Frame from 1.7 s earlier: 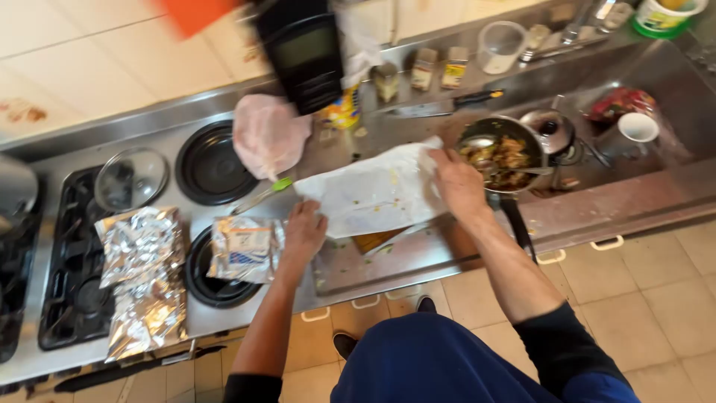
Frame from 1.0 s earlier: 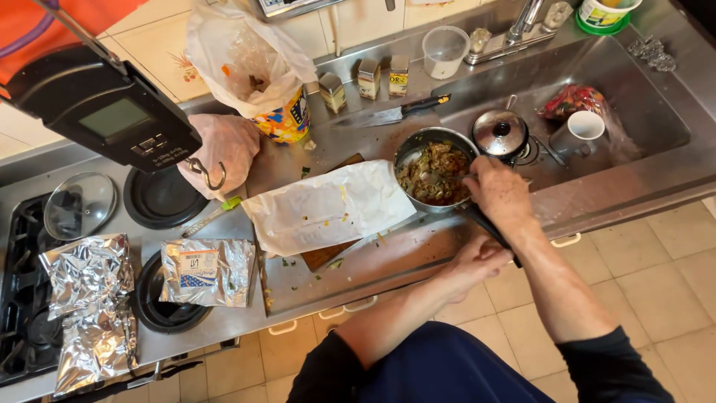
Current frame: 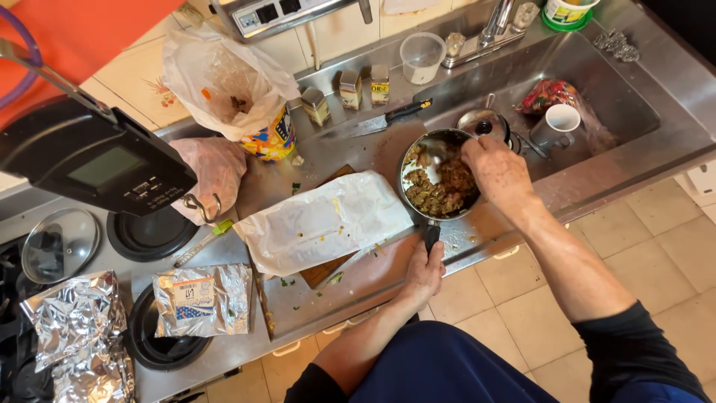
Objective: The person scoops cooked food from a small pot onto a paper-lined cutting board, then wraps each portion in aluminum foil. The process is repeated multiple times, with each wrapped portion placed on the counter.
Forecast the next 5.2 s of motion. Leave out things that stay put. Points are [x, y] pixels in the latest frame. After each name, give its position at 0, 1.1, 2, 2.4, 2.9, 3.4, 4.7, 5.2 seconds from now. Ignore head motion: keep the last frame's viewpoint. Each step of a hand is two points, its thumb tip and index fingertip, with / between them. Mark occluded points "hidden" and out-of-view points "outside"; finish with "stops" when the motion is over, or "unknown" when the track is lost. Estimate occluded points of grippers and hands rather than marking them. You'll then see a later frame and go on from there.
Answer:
small black-handled saucepan: [441, 175] [454, 173] [449, 174] [448, 174] [451, 175] [436, 168] [426, 172] [442, 176]
metal spoon: [445, 157] hidden hidden [444, 180] [444, 180] [444, 179] [429, 179] [435, 161]
portion of cooked food: hidden hidden hidden hidden hidden [428, 165] [344, 219] [344, 219]
left hand: [438, 241]/[443, 253] [444, 238]/[442, 252] [440, 238]/[440, 251] [445, 243]/[444, 254] [447, 245]/[446, 254] [441, 231]/[443, 243] [445, 249]/[442, 250] [447, 268]/[446, 263]
right hand: [468, 162]/[470, 154] [454, 208]/[451, 206] [479, 192]/[475, 187] [448, 209]/[448, 207] [449, 194]/[441, 191] [463, 185]/[455, 180] [445, 187]/[441, 182] [446, 172]/[439, 166]

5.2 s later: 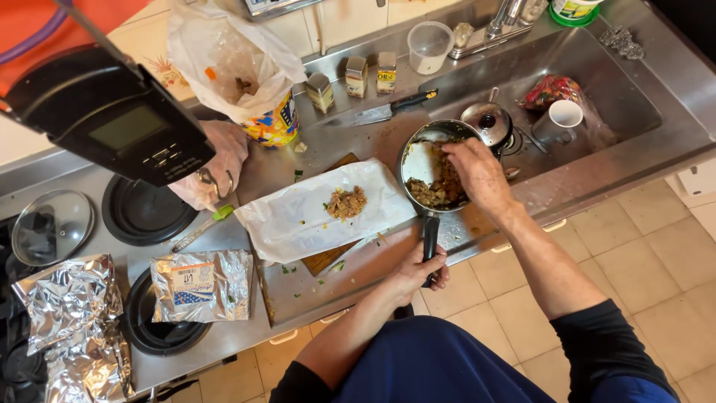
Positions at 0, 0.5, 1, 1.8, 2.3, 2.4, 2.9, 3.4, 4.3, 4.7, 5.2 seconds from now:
small black-handled saucepan: [442, 166] [449, 167] [453, 166] [420, 170] [433, 167] [433, 167] [433, 167] [433, 167] [437, 159] stops
metal spoon: [436, 150] [442, 166] [448, 181] [440, 171] [371, 192] [355, 197] [404, 190] [447, 184] [435, 177] stops
portion of cooked food: [346, 203] [346, 203] [346, 203] [346, 203] [346, 203] [345, 208] [357, 205] [359, 198] [335, 218] stops
left hand: [445, 257]/[444, 252] [446, 257]/[445, 252] [449, 257]/[448, 256] [439, 244]/[438, 246] [345, 226]/[332, 212] [343, 227]/[321, 202] [353, 216]/[346, 196] [365, 217]/[360, 189] [306, 203]/[303, 204] [293, 218]/[286, 209] [283, 279]/[282, 274]
right hand: [446, 162]/[440, 155] [458, 212]/[455, 208] [460, 203]/[450, 200] [459, 173]/[449, 170] [372, 195]/[373, 206] [381, 218]/[366, 209] [397, 210]/[381, 199] [467, 190]/[472, 181] [469, 227]/[471, 214] [401, 249]/[398, 227] [390, 206]/[395, 191]

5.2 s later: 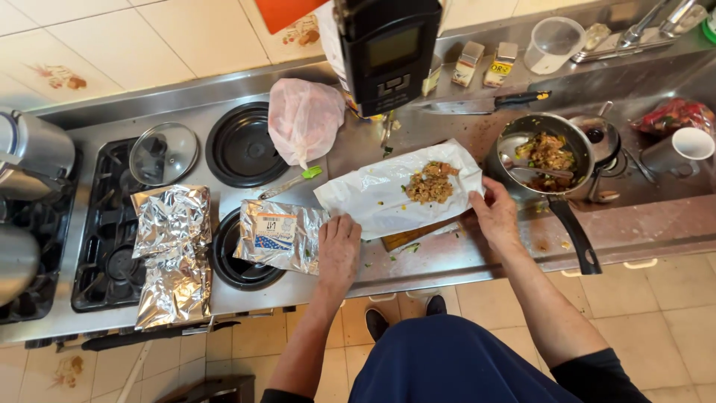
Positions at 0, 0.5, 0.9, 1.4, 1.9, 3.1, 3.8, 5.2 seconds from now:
white paper sheet: [399, 190] [392, 202] [378, 202] [369, 205] [375, 206] [372, 203] [373, 205] [390, 205]
left hand: [355, 236]/[355, 231] [376, 247]/[373, 234] [387, 236]/[383, 227] [386, 236]/[383, 224] [384, 234]/[382, 228] stops
right hand: [473, 192]/[481, 179] [445, 216]/[446, 208] [419, 229]/[413, 218] [395, 234]/[391, 201] [407, 184]/[398, 189] [391, 208]/[383, 199] [396, 203]/[399, 200] [447, 164]/[440, 164]

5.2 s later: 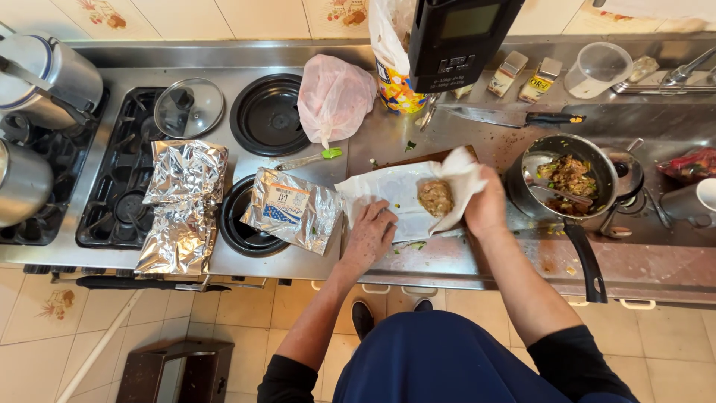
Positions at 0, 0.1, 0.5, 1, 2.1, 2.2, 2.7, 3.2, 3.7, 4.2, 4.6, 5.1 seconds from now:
white paper sheet: [408, 198] [412, 194] [394, 198] [394, 197] [396, 196] [397, 197] [396, 200] [392, 201] [387, 195] stops
labeled pack of foil sheets: [291, 209] [291, 209] [291, 209] [291, 209] [291, 209] [291, 209] [291, 209] [291, 209] [281, 198] [272, 198] [274, 198] [256, 204]
left hand: [394, 228]/[393, 222] [393, 226]/[393, 221] [395, 226]/[394, 222] [395, 227]/[393, 222] [395, 225]/[394, 223] [396, 224]/[395, 222] [396, 223]/[395, 221] [347, 214]/[338, 205] [307, 207]/[307, 208] [313, 220]/[315, 217] [323, 221]/[315, 218] [312, 201]/[320, 205]
right hand: [474, 167]/[467, 166] [491, 166]/[483, 163] [412, 207]/[407, 179] [403, 225]/[410, 182] [410, 220]/[405, 190] [412, 211]/[409, 193] [414, 203]/[411, 196] [412, 203]/[405, 191] [381, 206]/[373, 200] [326, 206]/[318, 190] [329, 195]/[323, 189] [338, 192]/[332, 188]

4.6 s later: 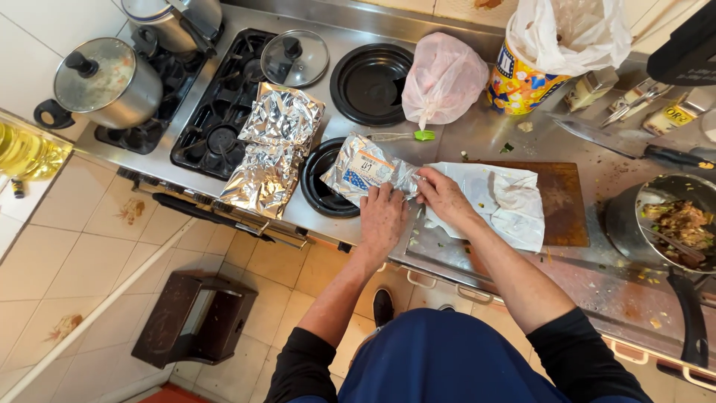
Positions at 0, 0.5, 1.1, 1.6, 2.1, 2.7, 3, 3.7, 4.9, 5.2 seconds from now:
single aluminum foil sheet: hidden [418, 180] [462, 189] [497, 210] [508, 208] [493, 198] [501, 220] [498, 221] [494, 217] [488, 215]
left hand: [406, 207]/[399, 202] [412, 184]/[417, 191] [445, 184]/[439, 189] [494, 208]/[482, 203] [491, 201]/[488, 209] [469, 193]/[450, 168] [508, 216]/[504, 210] [499, 217]/[502, 212] [494, 217]/[500, 208] [483, 215]/[487, 206]
right hand: [418, 182]/[412, 175] [437, 182]/[428, 177] [479, 209]/[495, 188] [508, 218]/[512, 207] [538, 201]/[533, 202] [526, 204]/[536, 191] [515, 203]/[508, 199] [516, 203]/[508, 210] [506, 209]/[502, 216] [493, 209]/[493, 214]

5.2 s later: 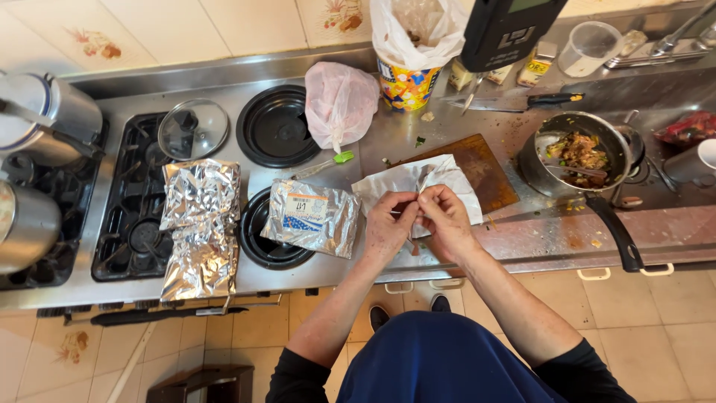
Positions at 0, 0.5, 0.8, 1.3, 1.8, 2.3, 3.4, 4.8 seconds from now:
single aluminum foil sheet: [420, 201] [432, 193] [451, 205] [465, 207] [460, 206] [451, 199] [430, 186] [356, 183]
left hand: [415, 204]/[415, 195] [423, 192]/[428, 187] [455, 190]/[450, 185] [462, 201]/[462, 193] [457, 195]/[459, 187] [448, 187]/[450, 188] [449, 215]/[451, 212] [348, 190]/[346, 192]
right hand: [421, 195]/[424, 199] [441, 185]/[438, 189] [457, 185]/[457, 190] [469, 186]/[467, 191] [467, 185]/[464, 190] [457, 189]/[459, 191] [433, 201]/[431, 195] [433, 227]/[428, 205]

